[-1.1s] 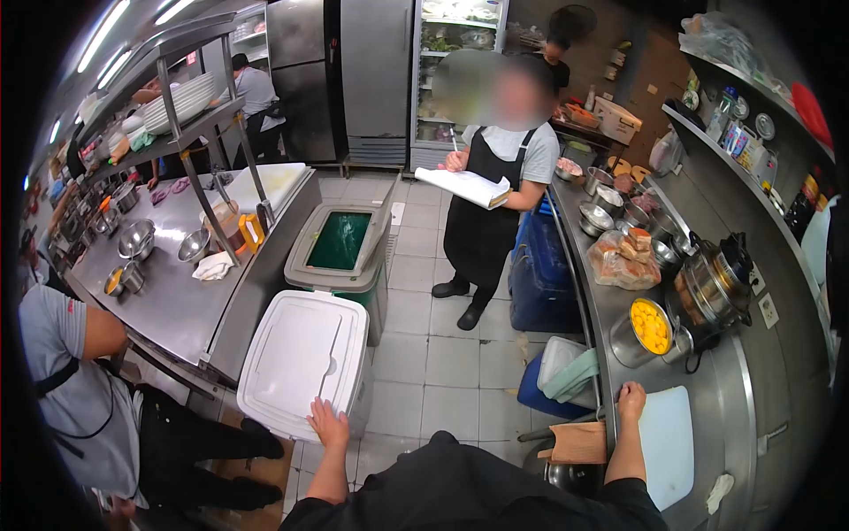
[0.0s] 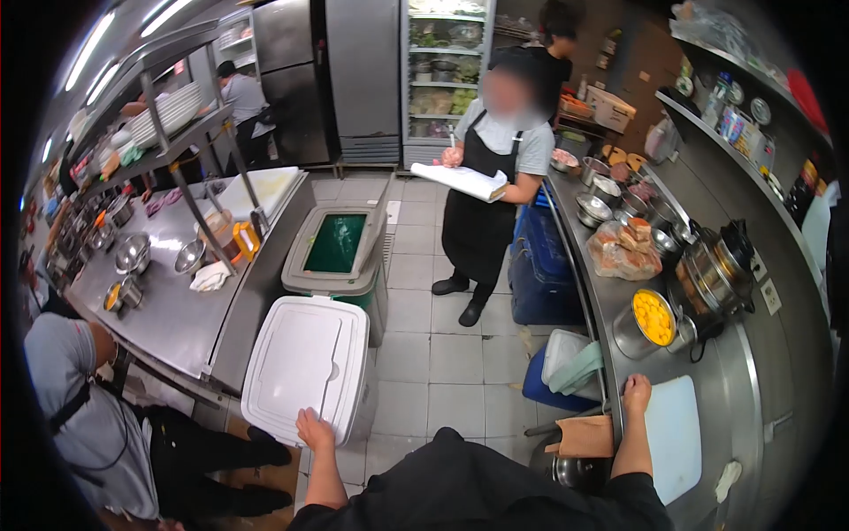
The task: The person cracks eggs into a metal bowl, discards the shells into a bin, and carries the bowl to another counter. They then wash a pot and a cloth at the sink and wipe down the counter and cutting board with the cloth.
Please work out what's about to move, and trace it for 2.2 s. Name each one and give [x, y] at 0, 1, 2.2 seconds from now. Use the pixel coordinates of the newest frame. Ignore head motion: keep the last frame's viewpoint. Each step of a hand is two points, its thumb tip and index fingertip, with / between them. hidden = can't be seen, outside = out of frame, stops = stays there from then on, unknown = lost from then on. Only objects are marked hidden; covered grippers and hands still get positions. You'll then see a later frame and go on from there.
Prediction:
left hand: [322, 422]/[309, 410] [322, 422]/[312, 411] [394, 482]/[387, 483]

